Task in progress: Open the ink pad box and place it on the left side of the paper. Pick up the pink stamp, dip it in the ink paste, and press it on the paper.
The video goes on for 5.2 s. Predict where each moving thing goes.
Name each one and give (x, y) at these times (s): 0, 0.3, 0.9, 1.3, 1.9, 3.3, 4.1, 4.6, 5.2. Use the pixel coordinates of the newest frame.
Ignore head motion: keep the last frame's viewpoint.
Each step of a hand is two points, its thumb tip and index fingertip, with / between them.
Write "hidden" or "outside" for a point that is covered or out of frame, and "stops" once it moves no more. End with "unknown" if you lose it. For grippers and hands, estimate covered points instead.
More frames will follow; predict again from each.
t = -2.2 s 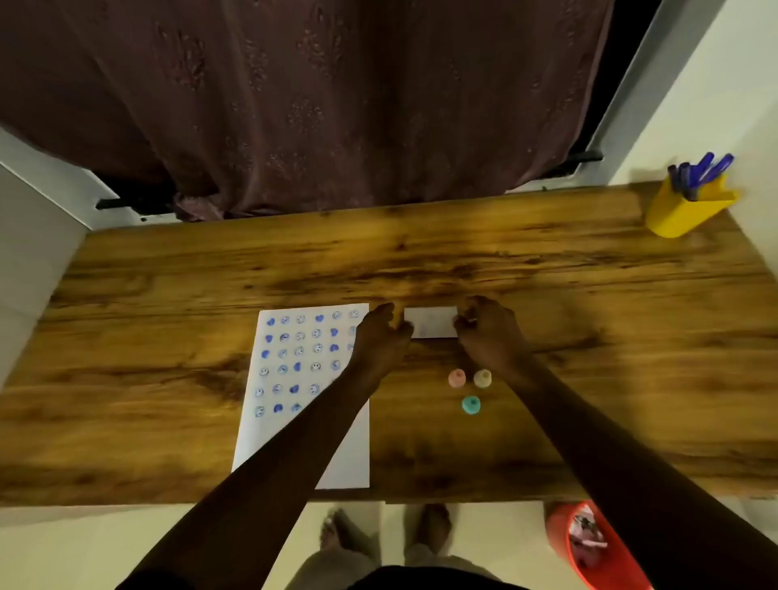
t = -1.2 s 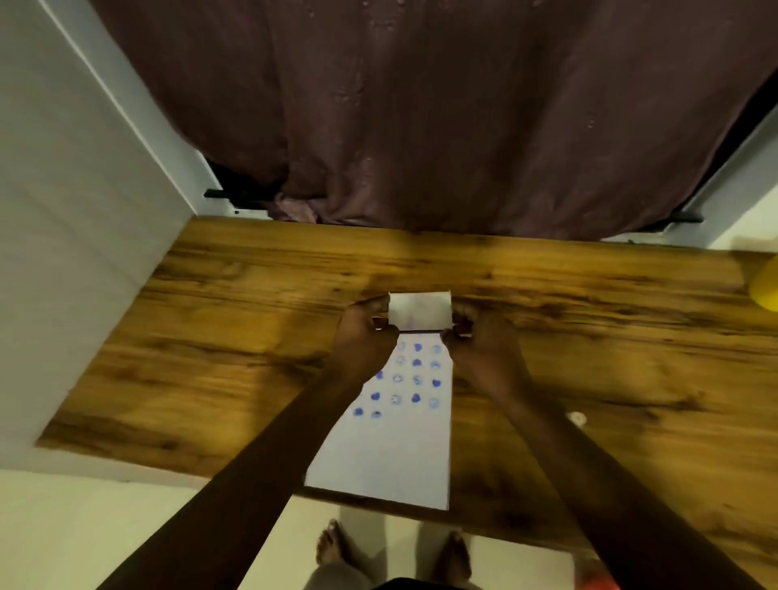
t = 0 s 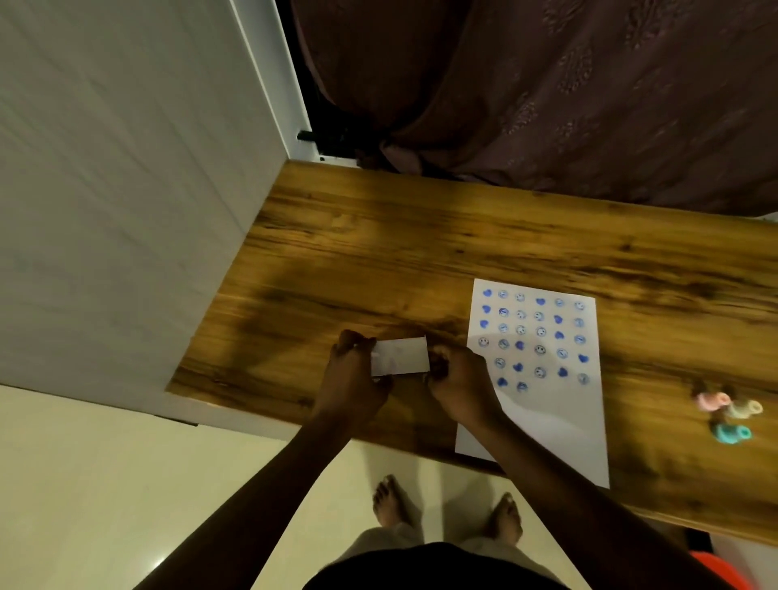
pink stamp: (711, 401) (711, 401) (711, 401) (711, 401) (711, 401) (709, 402) (656, 358) (553, 348) (422, 355)
pink stamp cap: hidden hidden hidden hidden hidden hidden (672, 358) (538, 345) (359, 357)
left hand: (389, 377)/(383, 341) (393, 376)/(399, 343) (395, 361)/(403, 339) (389, 319)/(400, 310) (392, 311)/(395, 305) (677, 410)/(662, 395) (666, 367)/(701, 339) (538, 352)/(548, 342) (359, 366)/(362, 360)
right hand: (423, 373)/(426, 350) (422, 373)/(428, 350) (419, 369)/(427, 351) (439, 353)/(442, 350) (423, 360)/(428, 353) (732, 401)/(735, 403) (690, 342)/(672, 360) (571, 350)/(562, 339) (418, 354)/(423, 344)

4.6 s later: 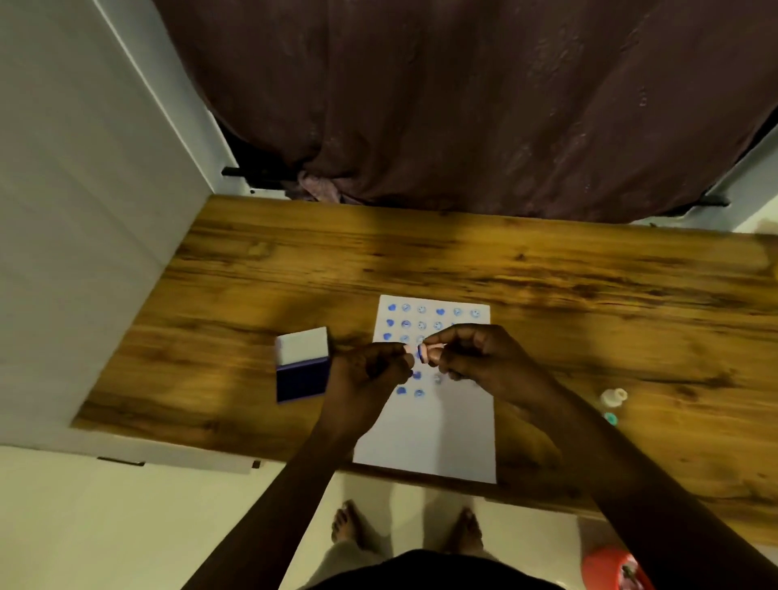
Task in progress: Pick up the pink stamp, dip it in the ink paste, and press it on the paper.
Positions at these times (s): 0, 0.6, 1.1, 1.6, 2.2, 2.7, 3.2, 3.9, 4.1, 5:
pink stamp: (428, 353) (318, 370) (316, 372) (316, 372) (382, 365) (442, 393) (440, 395) (468, 380) (476, 396) (521, 423)
pink stamp cap: (405, 350) (248, 375) (231, 378) (243, 370) (307, 374) (348, 377) (347, 375) (368, 385) (406, 405) (520, 420)
left hand: (407, 357)/(412, 347) (248, 384)/(251, 378) (232, 389)/(233, 380) (245, 381)/(247, 375) (309, 383)/(304, 367) (352, 386)/(349, 376) (352, 383)/(346, 370) (371, 394)/(369, 385) (404, 415)/(406, 402) (520, 432)/(536, 407)
right hand: (431, 353)/(424, 344) (309, 369)/(319, 359) (312, 380)/(314, 363) (310, 383)/(315, 365) (373, 365)/(379, 367) (441, 388)/(444, 389) (431, 397)/(439, 388) (460, 377)/(468, 383) (468, 397)/(468, 393) (537, 424)/(529, 430)

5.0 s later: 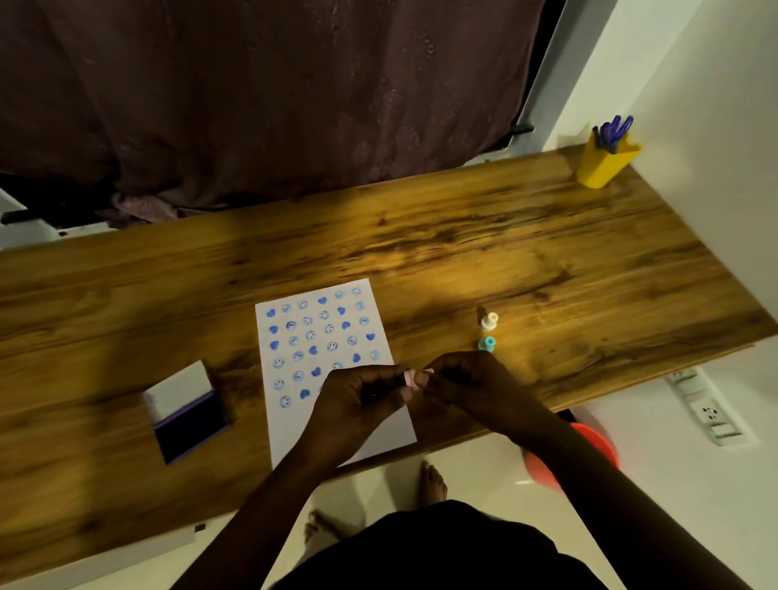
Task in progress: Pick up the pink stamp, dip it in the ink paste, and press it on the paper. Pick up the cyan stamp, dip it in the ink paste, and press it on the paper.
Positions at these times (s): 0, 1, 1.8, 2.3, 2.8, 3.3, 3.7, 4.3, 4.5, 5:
pink stamp: (415, 378) (451, 338) stops
cyan stamp: (487, 344) (486, 342) (429, 352) (385, 358) (262, 383) (193, 411) (194, 415) (190, 414) (193, 400) (359, 373)
cyan stamp cap: hidden hidden (425, 352) (358, 363) (236, 435) (145, 485) (142, 481) (149, 458) (171, 447) (266, 416)
left hand: (411, 388)/(416, 361) (423, 365)/(428, 347) (428, 359)/(424, 334) (360, 370)/(358, 347) (241, 441)/(235, 431) (147, 496)/(149, 481) (142, 492)/(140, 479) (150, 473)/(146, 456) (171, 462)/(170, 443) (268, 429)/(264, 416)
right hand: (420, 376)/(419, 383) (480, 345)/(480, 322) (436, 345)/(438, 351) (388, 370)/(380, 349) (256, 391)/(262, 377) (191, 418)/(193, 397) (198, 426)/(193, 400) (194, 418)/(193, 396) (195, 404)/(205, 389) (360, 373)/(371, 375)

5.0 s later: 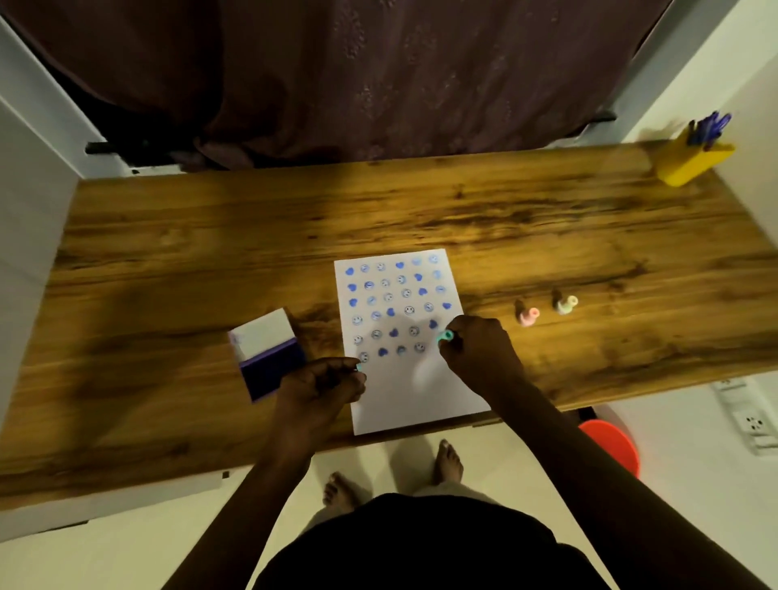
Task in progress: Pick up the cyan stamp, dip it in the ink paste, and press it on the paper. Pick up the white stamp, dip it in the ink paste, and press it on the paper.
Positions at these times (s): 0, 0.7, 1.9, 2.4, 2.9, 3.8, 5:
cyan stamp: (445, 337) (438, 342) (501, 351) (536, 358) (546, 336) stops
white stamp: (566, 304) (566, 304) (566, 304) (566, 304) (566, 304) (571, 295) (406, 318)
cyan stamp cap: (359, 366) (367, 360) (487, 351) (533, 357) hidden hidden hidden
left hand: (360, 378)/(357, 366) (373, 367)/(368, 354) (483, 358)/(484, 340) (533, 367)/(535, 344) (502, 346)/(513, 327) (505, 336)/(513, 318) (373, 349)/(376, 344)
right hand: (443, 338)/(452, 341) (432, 340)/(442, 338) (506, 355)/(499, 344) (550, 349)/(542, 336) (546, 339)/(547, 328) (574, 294)/(578, 299) (409, 325)/(400, 305)

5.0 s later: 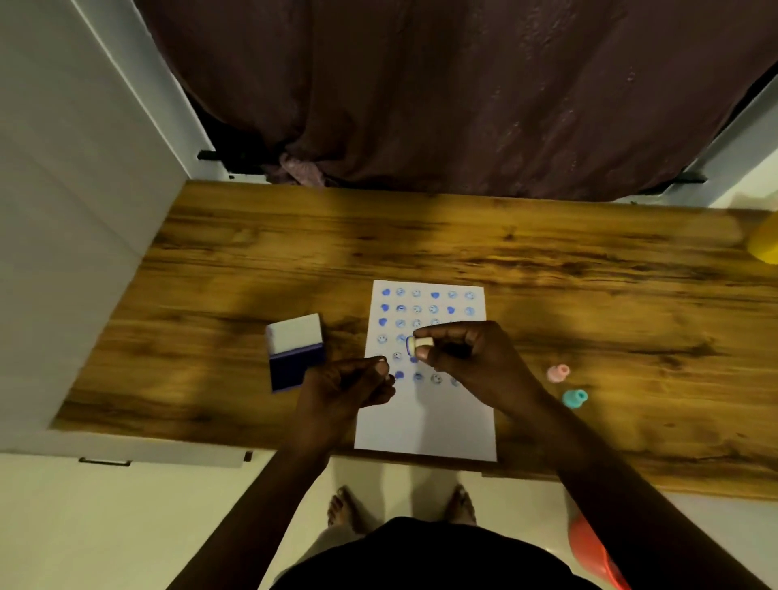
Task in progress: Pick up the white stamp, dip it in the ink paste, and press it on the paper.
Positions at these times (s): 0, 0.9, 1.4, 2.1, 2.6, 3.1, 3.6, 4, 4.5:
white stamp: (421, 346) (282, 371) (277, 375) (287, 353) (446, 364) (478, 379) (473, 379) (479, 379) (514, 368)
left hand: (381, 368)/(387, 364) (217, 406)/(225, 402) (220, 393)/(232, 390) (256, 385)/(263, 377) (365, 377)/(367, 370) (400, 375)/(399, 365) (407, 368)/(400, 353) (415, 373)/(408, 352) (478, 378)/(487, 354)
right hand: (420, 352)/(417, 332) (277, 374)/(283, 358) (280, 378)/(279, 366) (282, 355)/(294, 351) (439, 366)/(445, 367) (476, 379)/(481, 379) (470, 390)/(475, 377) (474, 374)/(482, 370) (515, 371)/(510, 365)

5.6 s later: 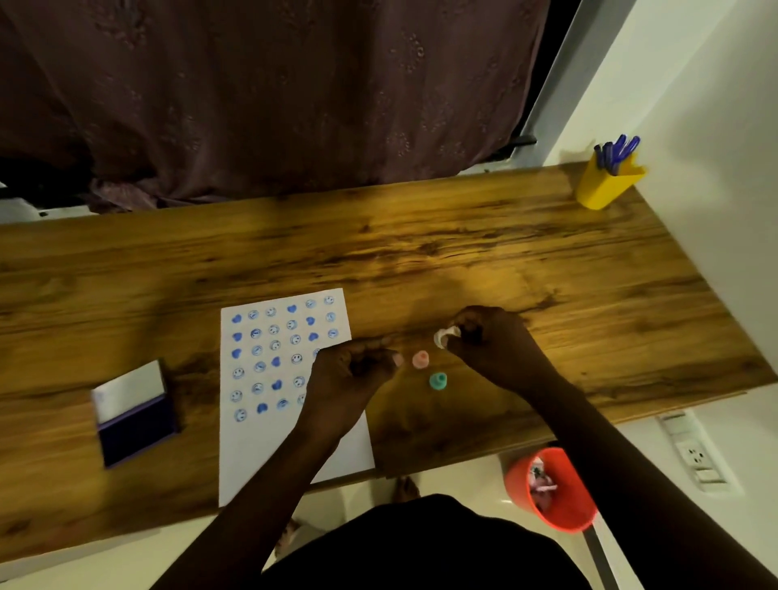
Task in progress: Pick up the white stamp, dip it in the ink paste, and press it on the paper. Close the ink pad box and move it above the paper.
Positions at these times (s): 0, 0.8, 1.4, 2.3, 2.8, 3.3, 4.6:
ink pad box with white lid: (135, 412) (135, 412) (135, 412) (134, 411) (140, 411) (137, 412) (137, 440)
white stamp: (446, 336) (448, 349) (449, 357) stops
left hand: (398, 360)/(398, 341) (374, 358)/(375, 340) (219, 373)/(213, 355) (82, 432)/(86, 429) (91, 430)/(98, 415) (83, 432)/(86, 419) (97, 457)/(91, 448)
right hand: (442, 338)/(449, 338) (443, 351)/(457, 336) (265, 337)/(271, 338) (147, 381)/(160, 376) (158, 382)/(164, 381) (159, 385)/(159, 375) (159, 426)/(165, 419)

